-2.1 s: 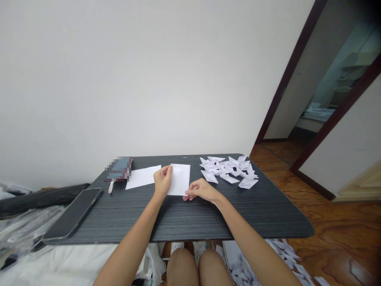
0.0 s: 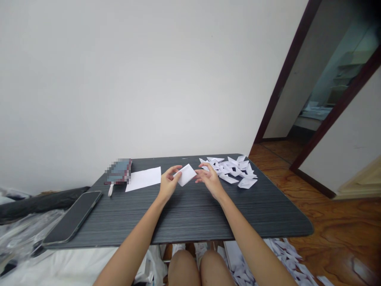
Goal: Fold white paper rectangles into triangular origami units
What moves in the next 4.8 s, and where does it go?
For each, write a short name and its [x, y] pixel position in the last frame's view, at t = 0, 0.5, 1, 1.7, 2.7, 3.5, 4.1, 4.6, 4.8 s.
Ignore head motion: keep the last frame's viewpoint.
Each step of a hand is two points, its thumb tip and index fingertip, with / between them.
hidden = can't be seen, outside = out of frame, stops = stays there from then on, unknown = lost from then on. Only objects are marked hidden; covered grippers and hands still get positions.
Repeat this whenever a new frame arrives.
folded white paper: [186, 175] [190, 183] [187, 186] [187, 189] [197, 192] [190, 191] [195, 183] stops
left hand: [182, 173]/[182, 167] [186, 177]/[188, 174] [184, 176]/[187, 175] [184, 177]/[187, 178] [188, 186]/[187, 186] [187, 177]/[185, 187] [194, 182]/[193, 190] [190, 181]/[191, 186] [189, 180]/[189, 185]
right hand: [198, 171]/[198, 167] [195, 176]/[196, 172] [193, 179]/[191, 176] [192, 180]/[190, 181] [195, 180]/[191, 183] [192, 180]/[193, 183] [199, 174]/[198, 177] [199, 174]/[198, 176] [197, 176]/[193, 173]

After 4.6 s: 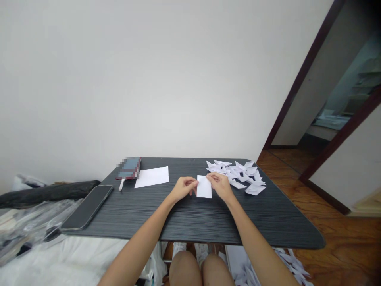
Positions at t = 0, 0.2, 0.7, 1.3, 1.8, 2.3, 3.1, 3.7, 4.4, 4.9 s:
folded white paper: [204, 187] [201, 186] [200, 183] [201, 184] [202, 182] [202, 185] [201, 186] [201, 187] [201, 175] [202, 176]
left hand: [198, 183]/[199, 187] [197, 182]/[197, 186] [194, 180]/[195, 183] [196, 179]/[197, 183] [195, 178]/[197, 182] [196, 178]/[197, 184] [196, 180]/[197, 185] [195, 180]/[196, 183] [195, 180]/[197, 180] [196, 180]/[199, 179]
right hand: [207, 176]/[206, 178] [205, 178]/[202, 175] [202, 179]/[202, 172] [201, 181]/[197, 178] [203, 182]/[197, 178] [203, 186]/[195, 182] [201, 183]/[202, 168] [199, 185]/[199, 170] [202, 180]/[200, 179] [203, 179]/[207, 183]

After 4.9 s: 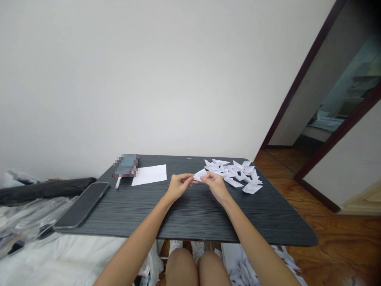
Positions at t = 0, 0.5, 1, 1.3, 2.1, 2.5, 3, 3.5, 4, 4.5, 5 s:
folded white paper: [200, 175] [201, 179] [196, 178] [197, 181] [193, 184] [193, 191] [195, 192] [194, 191] [192, 189] stops
left hand: [194, 178]/[197, 178] [194, 178]/[196, 172] [190, 175]/[194, 171] [196, 184]/[197, 178] [187, 183]/[193, 184] [182, 188]/[191, 191] [195, 198]/[196, 194] [195, 199]/[196, 194] [193, 194]/[195, 192] [190, 192]/[194, 192] [183, 185]/[183, 188]
right hand: [202, 178]/[205, 182] [200, 179]/[204, 175] [199, 181]/[196, 179] [200, 179]/[197, 177] [204, 185]/[195, 185] [206, 191]/[193, 191] [196, 201]/[191, 189] [196, 197]/[191, 193] [197, 194]/[191, 193] [198, 189]/[195, 192] [197, 185]/[197, 188]

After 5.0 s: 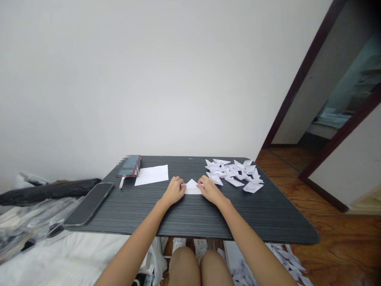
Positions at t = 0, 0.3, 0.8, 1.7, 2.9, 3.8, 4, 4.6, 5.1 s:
folded white paper: [192, 188] [191, 186] [191, 187] [193, 185] [192, 187] [191, 180] [191, 181] [192, 185] [194, 186]
left hand: [185, 185]/[184, 187] [183, 185]/[186, 181] [182, 192]/[185, 196] [188, 186]/[190, 187] [181, 186]/[185, 188] [184, 180]/[187, 183] stops
right hand: [198, 185]/[198, 187] [200, 184]/[197, 181] [204, 192]/[197, 190] [200, 185]/[198, 187] [205, 190]/[200, 192] [199, 182]/[197, 181] [198, 184]/[197, 183] [203, 181]/[198, 179] [203, 181]/[202, 181]

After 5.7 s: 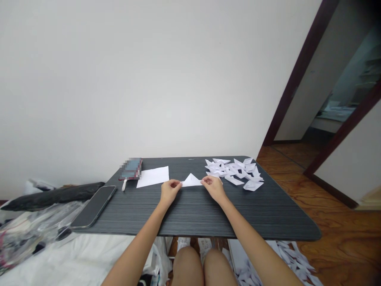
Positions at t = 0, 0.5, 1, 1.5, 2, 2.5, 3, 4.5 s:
folded white paper: [191, 181] [191, 187] [193, 185] [193, 175] [196, 178] [195, 176] [196, 174] [194, 184]
left hand: [182, 184]/[181, 184] [179, 193]/[185, 192] [193, 189]/[190, 188] [192, 179]/[190, 182] [192, 177]/[194, 174] [192, 174]/[193, 172] [190, 173]/[191, 173] [193, 181]/[194, 176]
right hand: [202, 181]/[201, 182] [201, 193]/[199, 196] [201, 189]/[198, 191] [195, 177]/[200, 174] [198, 176]/[195, 179] [199, 174]/[195, 170] [203, 174]/[198, 168] [198, 182]/[197, 185]

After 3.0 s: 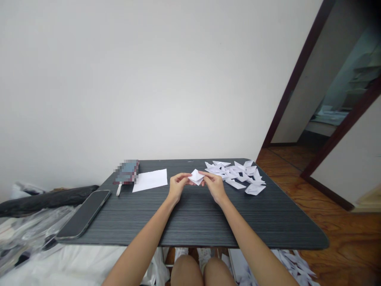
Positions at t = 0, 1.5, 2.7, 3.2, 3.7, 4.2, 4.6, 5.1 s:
folded white paper: [196, 177] [195, 188] stops
left hand: [190, 177]/[191, 176] [194, 185]/[194, 179] [193, 194]/[195, 195] [188, 188]/[190, 191] [189, 189]/[187, 193] [188, 193]/[192, 197] [196, 199]/[196, 191] [186, 189]/[188, 191]
right hand: [204, 177]/[198, 172] [198, 186]/[198, 189] [201, 192]/[198, 193] [201, 188]/[199, 191] [200, 188]/[200, 188] [201, 188]/[198, 186] [202, 188]/[197, 185] [203, 189]/[194, 185]

